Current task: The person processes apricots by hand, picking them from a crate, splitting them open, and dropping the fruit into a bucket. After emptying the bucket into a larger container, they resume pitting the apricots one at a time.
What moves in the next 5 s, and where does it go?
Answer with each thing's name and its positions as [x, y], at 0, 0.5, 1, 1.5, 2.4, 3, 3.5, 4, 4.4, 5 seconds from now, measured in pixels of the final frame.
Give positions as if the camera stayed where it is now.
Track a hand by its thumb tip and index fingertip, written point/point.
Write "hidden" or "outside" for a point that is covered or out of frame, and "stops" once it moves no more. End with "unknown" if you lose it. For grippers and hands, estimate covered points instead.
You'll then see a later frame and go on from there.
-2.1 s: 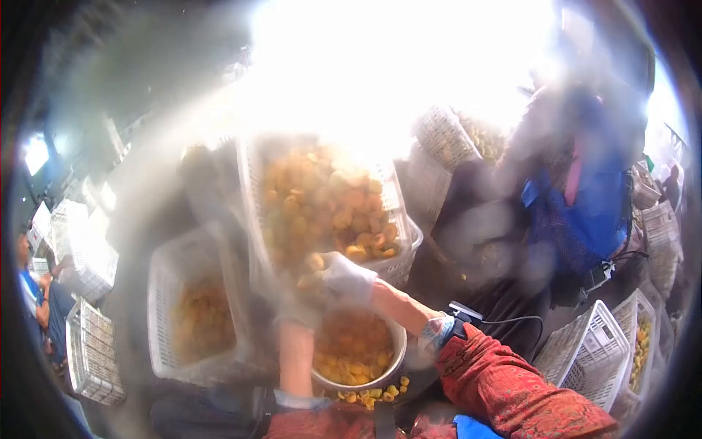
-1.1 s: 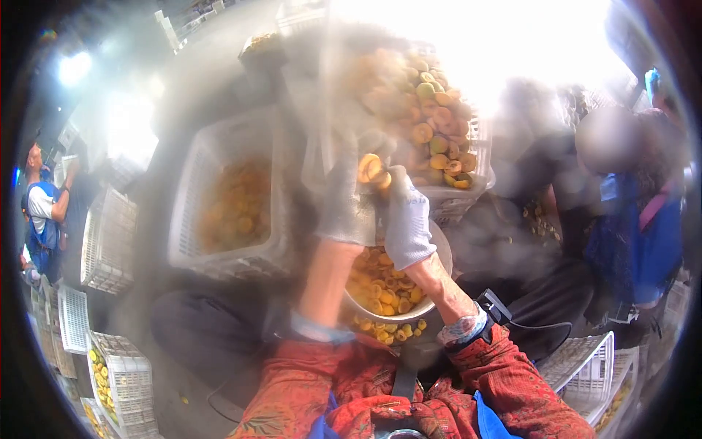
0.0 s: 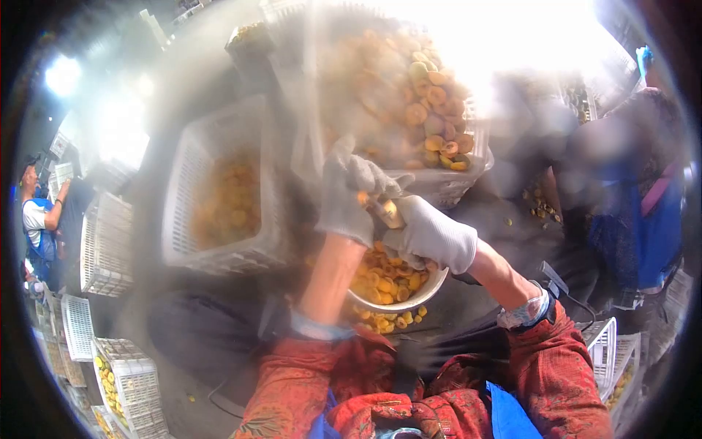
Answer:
wooden-handled pitting knife: [387, 212] [395, 188] [393, 184] [384, 187] [424, 208] [398, 221] [403, 239] [407, 186] [409, 142] [378, 176]
apricot half: [364, 199] [379, 179] [379, 170] [360, 177] [411, 187] [387, 209] [382, 223] hidden hidden hidden
apricot half: hidden hidden hidden hidden hidden hidden hidden hidden [384, 163] [356, 166]
left hand: [343, 143]/[358, 180] [363, 136]/[390, 148] [367, 140]/[383, 145] [333, 142]/[358, 155] [418, 163]/[418, 147] [369, 155]/[382, 183] [344, 160]/[348, 172] [272, 163]/[287, 148] [362, 155]/[382, 153] [332, 144]/[357, 138]
right hand: [386, 239]/[391, 235] [400, 207]/[395, 179] [395, 211]/[397, 186] [393, 205]/[395, 185] [415, 238]/[411, 235] [395, 242]/[401, 243] [423, 258]/[417, 248] [417, 163]/[413, 156] [394, 158]/[399, 157] [380, 202]/[387, 173]

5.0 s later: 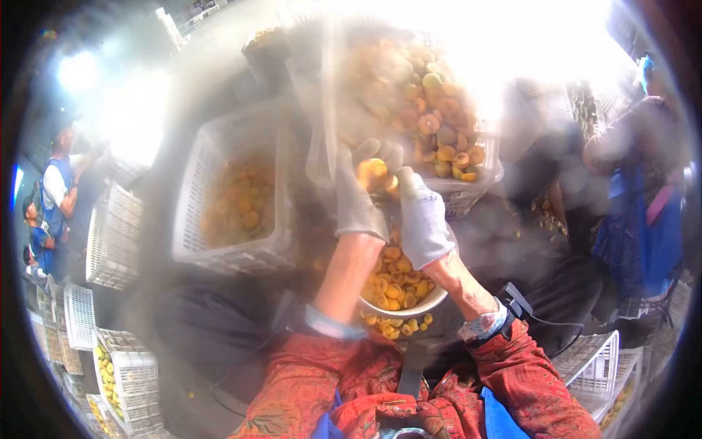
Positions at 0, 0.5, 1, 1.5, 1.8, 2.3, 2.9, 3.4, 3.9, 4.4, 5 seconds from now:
wooden-handled pitting knife: [392, 183] [391, 192] [431, 172] [412, 178] [399, 183] [394, 187] [407, 220] [420, 220] hidden hidden hidden
apricot half: [372, 172] [377, 180] [420, 170] [395, 165] [373, 175] [379, 183] hidden hidden [238, 178] hidden hidden
left hand: [350, 150]/[373, 146] [353, 154]/[385, 160] [412, 158]/[413, 150] [386, 155]/[396, 142] [358, 152]/[375, 151] [362, 149]/[380, 157] [376, 157]/[400, 190] [388, 149]/[408, 190] [229, 170]/[246, 151] [314, 160]/[322, 156] [324, 170]/[332, 163]
right hand: [393, 209]/[401, 181] [398, 215]/[400, 196] [412, 186]/[408, 179] [417, 195]/[421, 175] [404, 205]/[411, 171] [401, 213]/[408, 193] [395, 236]/[389, 220] [412, 242]/[401, 212] [424, 262]/[427, 257] [358, 169]/[364, 164] [388, 176]/[389, 175]

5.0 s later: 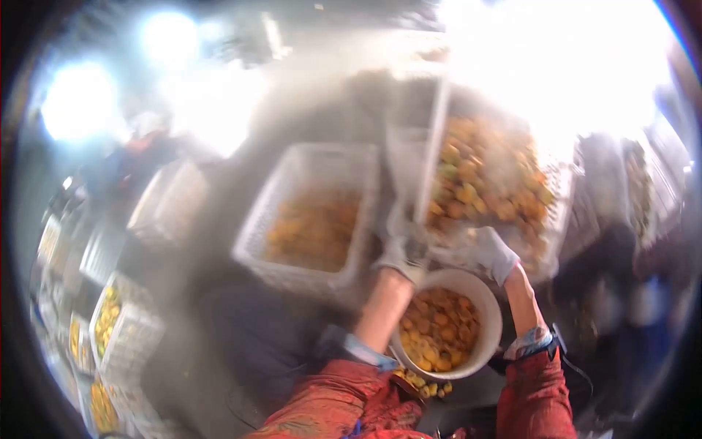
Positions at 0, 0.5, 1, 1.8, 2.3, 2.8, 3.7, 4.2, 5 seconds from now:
white crate heaped with apricot halves: [491, 181] [492, 185] [490, 192] [487, 192] [483, 192] [485, 190] [500, 201] stops
apricot half: hidden hidden hidden hidden hidden hidden [476, 241] [494, 256] [493, 264]
left hand: [408, 229]/[417, 224] [435, 206]/[416, 192] [421, 221]/[420, 204] [427, 249]/[419, 222] [416, 228]/[412, 212] [409, 218]/[401, 209] [462, 220]/[477, 217] [490, 230]/[498, 232] [488, 232]/[501, 248]
right hand: [462, 250]/[462, 249] [521, 151]/[520, 145] [552, 153]/[551, 149] [575, 166]/[575, 163] [579, 170]/[580, 166] unknown

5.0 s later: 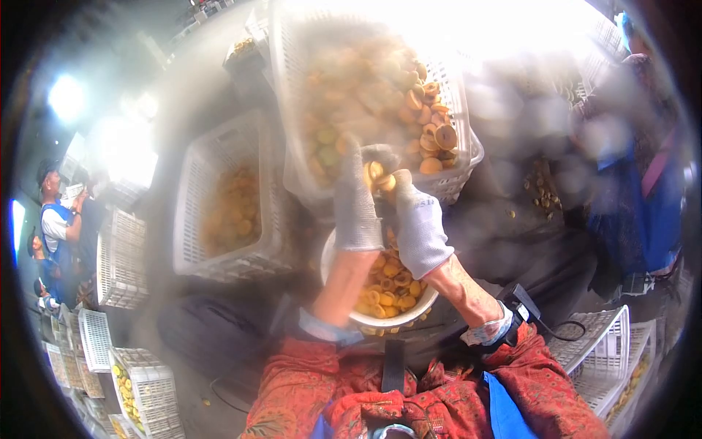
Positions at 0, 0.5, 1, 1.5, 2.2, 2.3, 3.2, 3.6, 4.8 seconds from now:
wooden-handled pitting knife: [387, 183] [377, 205] [379, 221] [431, 164] [469, 147] [438, 152] [373, 191] [373, 196] [364, 244]
apricot half: [373, 173] [364, 201] [366, 210] hidden hidden hidden hidden hidden hidden
apricot half: hidden hidden hidden hidden [441, 157] [408, 172] [337, 172] hidden [356, 218]
left hand: [349, 142]/[378, 153] [346, 150]/[364, 175] [359, 148]/[361, 185] [229, 183]/[242, 163] [349, 168]/[363, 166] [361, 165]/[376, 163] [308, 144]/[337, 145] unknown
right hand: [393, 204]/[392, 182] [383, 227]/[383, 195] [376, 241]/[371, 229] [437, 172]/[435, 163] [444, 153]/[450, 148] [420, 164]/[422, 160] [374, 206]/[374, 178] [376, 217]/[377, 194] [359, 270]/[362, 277]

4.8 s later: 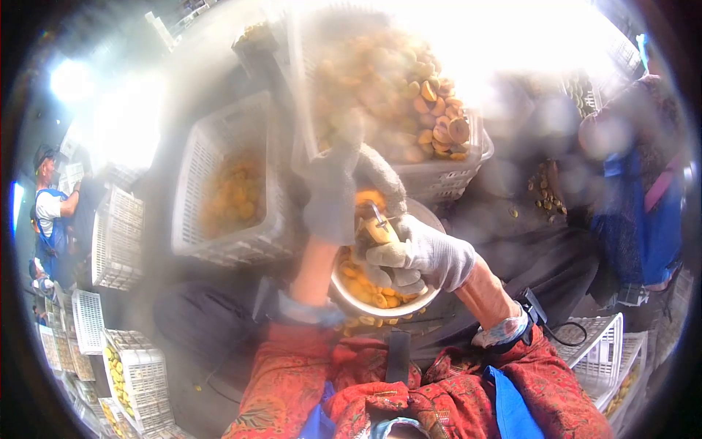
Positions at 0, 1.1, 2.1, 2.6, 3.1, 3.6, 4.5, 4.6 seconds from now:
wooden-handled pitting knife: [380, 228] [455, 111] [385, 195] [381, 173] [374, 196] [371, 203] hidden hidden
apricot half: hidden hidden [351, 155] [362, 156] [348, 176] [358, 187] [279, 165] [224, 173]
left hand: [350, 162]/[363, 168] [280, 149]/[291, 136] [328, 122]/[360, 128] [335, 117]/[373, 122] [328, 126]/[366, 153] [324, 148]/[360, 159] [262, 148]/[268, 142] [211, 169]/[231, 143]
right hand: [374, 255]/[375, 263] [457, 122]/[455, 114] [381, 240]/[375, 226] [386, 195]/[387, 171] [375, 218]/[372, 189] [372, 217]/[374, 207] [389, 246]/[384, 237] [396, 245]/[395, 239]

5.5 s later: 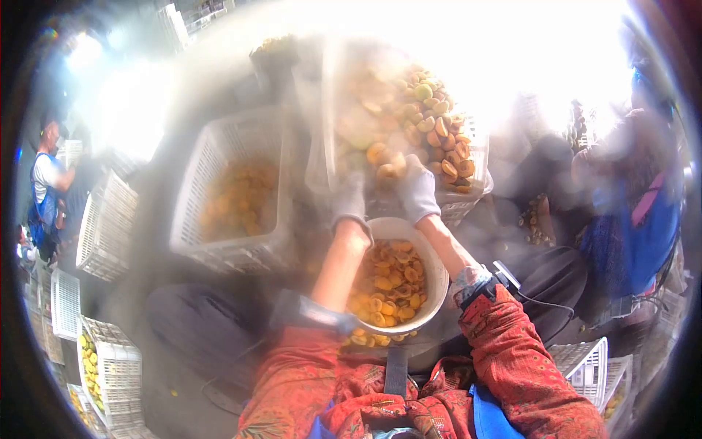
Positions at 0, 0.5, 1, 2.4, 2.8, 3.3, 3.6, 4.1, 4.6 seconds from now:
wooden-handled pitting knife: [399, 165] [420, 158] [413, 166] [399, 209] [405, 218] [438, 224] [415, 222] [415, 234] [417, 240]
apricot half: hidden [391, 165] [377, 156] [381, 190] [393, 199] [421, 205] [409, 214] [407, 218] [401, 225]
left hand: [356, 170]/[357, 172] [389, 166]/[394, 166] [368, 153]/[376, 141] [374, 149]/[394, 166] [377, 157]/[391, 180] [427, 171]/[442, 182] [415, 170]/[426, 192] [395, 165]/[405, 198] [399, 165]/[395, 196]
right hand: [395, 180]/[402, 166] [402, 180]/[403, 157] [412, 182]/[413, 161] [395, 225]/[398, 226] [402, 238]/[399, 229] [429, 248]/[424, 248] [419, 237]/[422, 217] [411, 262]/[401, 260] [412, 261]/[410, 259]

